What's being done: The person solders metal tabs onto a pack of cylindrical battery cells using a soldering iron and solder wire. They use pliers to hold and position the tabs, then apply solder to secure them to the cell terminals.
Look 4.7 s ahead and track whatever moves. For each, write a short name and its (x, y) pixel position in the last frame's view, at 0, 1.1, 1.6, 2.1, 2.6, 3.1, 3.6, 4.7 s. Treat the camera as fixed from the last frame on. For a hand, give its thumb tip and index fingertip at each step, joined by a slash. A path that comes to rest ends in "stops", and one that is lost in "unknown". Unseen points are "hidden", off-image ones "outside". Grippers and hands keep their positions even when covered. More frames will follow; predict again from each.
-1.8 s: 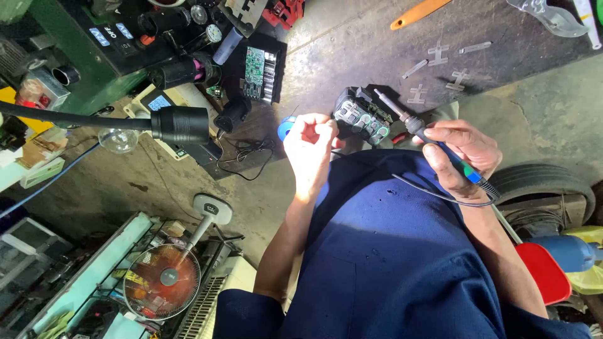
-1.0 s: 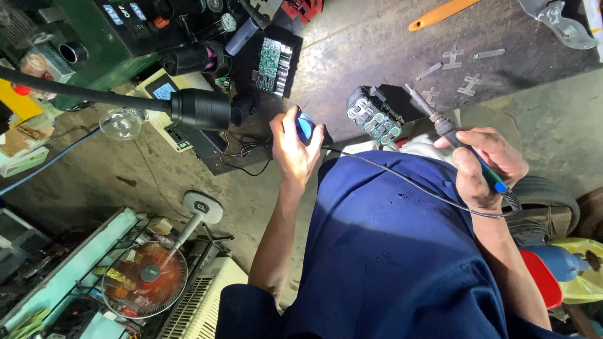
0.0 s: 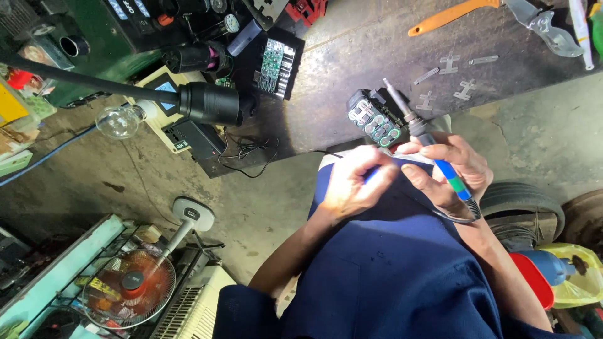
blue spool of solder wire: (373, 173) (368, 178) (323, 142) (330, 135) (332, 134) (337, 131) (341, 130) (310, 131)
left hand: (393, 166)/(392, 172) (386, 179)/(389, 170) (342, 131)/(344, 134) (347, 126)/(347, 126) (347, 125)/(348, 124) (352, 123)/(353, 122) (355, 121)/(356, 122) (318, 116)/(322, 119)
right hand: (406, 169)/(424, 153) (395, 154)/(409, 152) (444, 144)/(434, 135) (439, 139)/(430, 132) (438, 135)/(427, 127) (439, 133)/(426, 127) (439, 131)/(426, 127) (431, 135)/(426, 128)

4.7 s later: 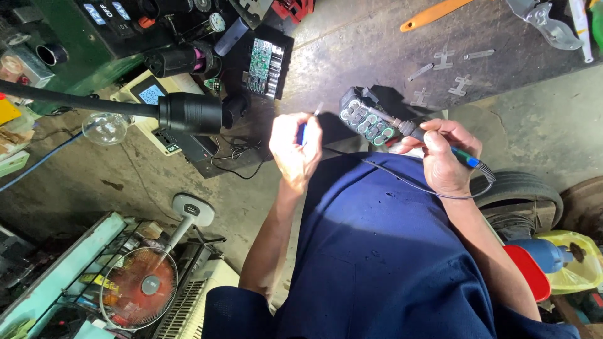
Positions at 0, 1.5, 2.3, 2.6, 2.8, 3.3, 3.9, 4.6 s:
left hand: (310, 118)/(315, 121) (350, 117)/(347, 104) stops
right hand: (426, 135)/(421, 128) (421, 139)/(421, 128) (409, 154)/(415, 144) (408, 153)/(413, 144) (409, 151)/(414, 143) (410, 150)/(415, 143) (415, 149)/(420, 142) (411, 149)/(416, 142)

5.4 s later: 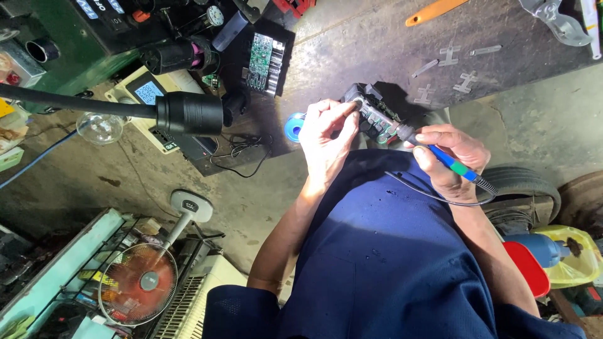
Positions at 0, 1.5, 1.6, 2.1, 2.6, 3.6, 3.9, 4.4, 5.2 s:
soldering iron with blue and green handle: (423, 142) (425, 143) (424, 143) (425, 143) (426, 143) (427, 143) (426, 142) (427, 142) (441, 140)
left hand: (356, 115)/(349, 101) (355, 114)/(350, 99) (355, 114)/(350, 99) (356, 114)/(350, 99) (356, 114)/(350, 100) (355, 113)/(354, 102) (355, 113)/(355, 103) (343, 117)/(337, 102) (355, 123)/(337, 107)
right hand: (412, 148)/(416, 140) (416, 149)/(422, 141) (414, 149)/(418, 141) (418, 148)/(422, 141) (416, 148)/(420, 141) (421, 146)/(422, 142) (419, 146)/(422, 140) (414, 147)/(419, 139) (440, 144)/(441, 141)

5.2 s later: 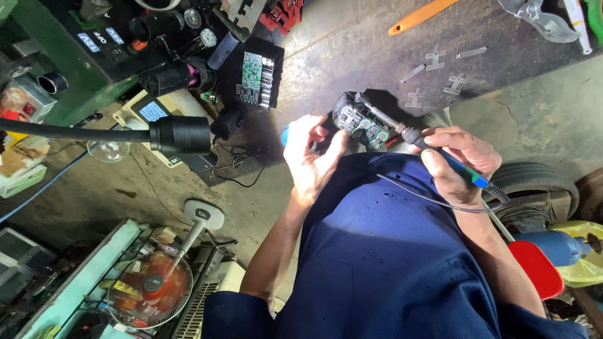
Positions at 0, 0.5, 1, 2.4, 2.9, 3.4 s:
soldering iron with blue and green handle: (429, 146) (438, 145) (431, 146) (416, 150) stops
left hand: (343, 133)/(324, 119) (358, 128)/(339, 115) (354, 130)/(341, 118) (350, 128)/(345, 118) (351, 129)/(346, 116) (348, 129)/(337, 112)
right hand: (428, 149)/(428, 147) (435, 150)/(436, 142) (430, 149)/(430, 144) (406, 154)/(410, 146) stops

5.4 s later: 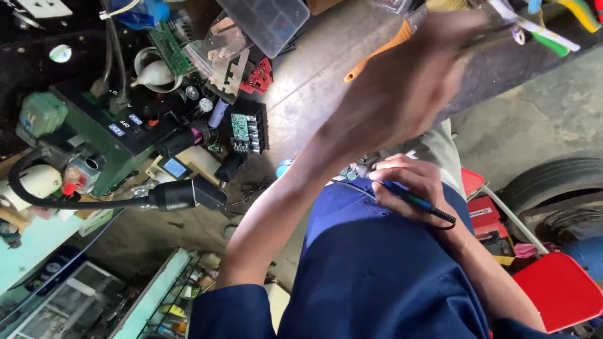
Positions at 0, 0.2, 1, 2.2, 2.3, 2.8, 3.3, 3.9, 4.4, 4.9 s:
folding knife with curved handle: (476, 38) (281, 157) (290, 177) stops
left hand: (445, 70)/(466, 50) (322, 145)/(321, 136) (303, 173)/(286, 163) (303, 171)/(288, 162) (303, 170)/(288, 162) (303, 170)/(289, 162) (304, 169)/(290, 162) (304, 170)/(290, 161) (303, 169)/(287, 161) (301, 170)/(289, 168)

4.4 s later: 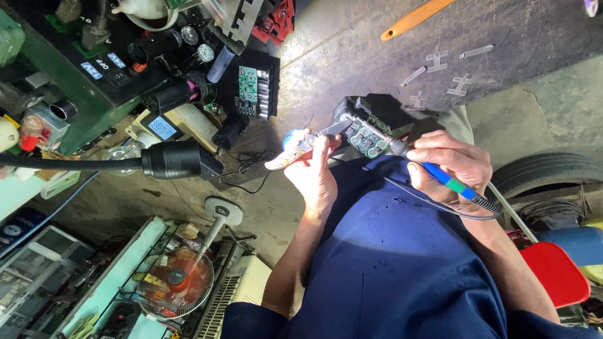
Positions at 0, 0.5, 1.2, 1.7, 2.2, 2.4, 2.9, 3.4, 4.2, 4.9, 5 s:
soldering iron with blue and green handle: (416, 159) (422, 157) (429, 155) (433, 155) stops
left hand: (325, 136)/(306, 126) (323, 138)/(308, 134) (324, 139)/(307, 134) (324, 140)/(307, 136) (322, 139)/(306, 136) (323, 140)/(307, 135) (323, 140)/(308, 133) (323, 140)/(308, 133) (323, 139)/(307, 135) (318, 142)/(307, 138) (308, 144)/(304, 143)
right hand: (405, 160)/(409, 158) (416, 156)/(418, 151) (423, 155)/(424, 150) (428, 157)/(430, 152) (428, 158)/(430, 151) (428, 158)/(429, 152) (427, 159)/(430, 151) (427, 159)/(429, 151) (426, 158)/(427, 151) (426, 160)/(429, 154) (429, 160)/(432, 153)

